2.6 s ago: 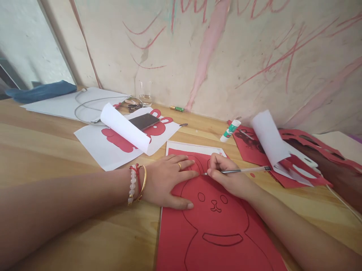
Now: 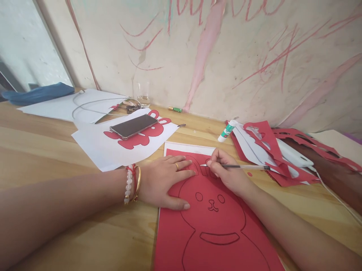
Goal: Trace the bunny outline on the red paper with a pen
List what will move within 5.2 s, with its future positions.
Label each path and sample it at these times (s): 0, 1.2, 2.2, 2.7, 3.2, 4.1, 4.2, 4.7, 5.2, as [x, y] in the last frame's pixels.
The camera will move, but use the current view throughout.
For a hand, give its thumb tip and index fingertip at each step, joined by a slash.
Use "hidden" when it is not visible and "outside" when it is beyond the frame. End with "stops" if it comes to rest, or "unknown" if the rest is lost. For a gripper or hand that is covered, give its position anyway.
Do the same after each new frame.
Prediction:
clear ballpoint pen with black end: [235, 166] [233, 159] [234, 181] [234, 181] [234, 181] [234, 181] [235, 181] [233, 180] [237, 178]
red paper sheet with bunny outline: [214, 216] [232, 208] stops
left hand: [188, 209]/[195, 173] [195, 217]/[179, 196] [195, 215]/[182, 190] stops
right hand: [207, 161]/[215, 165] [207, 157]/[219, 162] [203, 174]/[212, 178] [204, 173]/[212, 178] [203, 175]/[212, 178] [203, 175]/[212, 178] [203, 175]/[212, 178] [202, 174]/[211, 178] [206, 170]/[216, 175]

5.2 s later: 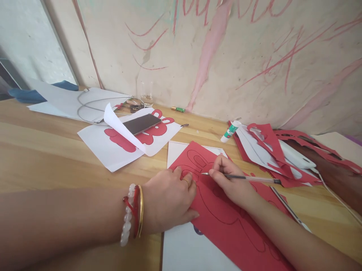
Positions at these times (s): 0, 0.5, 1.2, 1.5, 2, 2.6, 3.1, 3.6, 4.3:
clear ballpoint pen with black end: [241, 178] [240, 184] stops
right hand: [210, 170]/[220, 175] [207, 174]/[216, 180] [207, 175]/[215, 181] stops

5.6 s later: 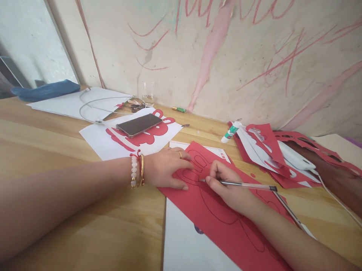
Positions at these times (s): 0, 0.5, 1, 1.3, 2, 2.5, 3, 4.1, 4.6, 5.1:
clear ballpoint pen with black end: [238, 184] [239, 184] [238, 184] [238, 183] [259, 178] [255, 178] [248, 178] [245, 183] stops
red paper sheet with bunny outline: [235, 206] [235, 206] [235, 206] [235, 206] [234, 199] [226, 178] [220, 165] [215, 161] stops
left hand: [187, 189]/[192, 172] [186, 189]/[192, 172] [186, 189]/[192, 172] [185, 189]/[191, 173] [183, 191]/[192, 169] [191, 200]/[181, 179] [197, 209]/[187, 180] [197, 201]/[195, 172] stops
right hand: [207, 177]/[216, 181] [207, 175]/[216, 179] [207, 175]/[216, 178] [207, 175]/[217, 179] [222, 164]/[237, 180] [222, 167]/[235, 176] [213, 170]/[224, 174] [213, 175]/[223, 180] stops

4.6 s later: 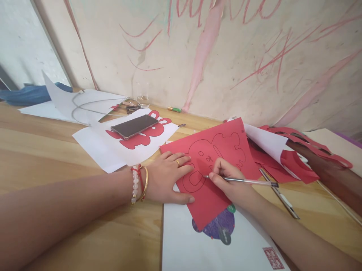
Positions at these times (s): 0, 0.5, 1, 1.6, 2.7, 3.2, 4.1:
red paper sheet with bunny outline: [212, 160] [212, 160] [212, 160] [212, 160] [208, 153] stops

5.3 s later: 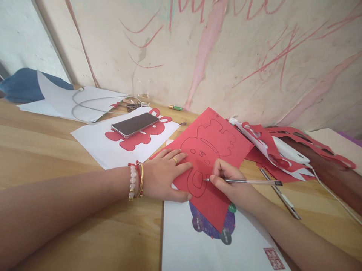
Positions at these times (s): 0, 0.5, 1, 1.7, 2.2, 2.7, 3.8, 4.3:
clear ballpoint pen with black end: [243, 181] [244, 181] [242, 182] [243, 183] [243, 183] [243, 183] [243, 183] [249, 184]
red paper sheet with bunny outline: [206, 153] [203, 149] [201, 153] [201, 153] [201, 153] [201, 153] [201, 153] [197, 154]

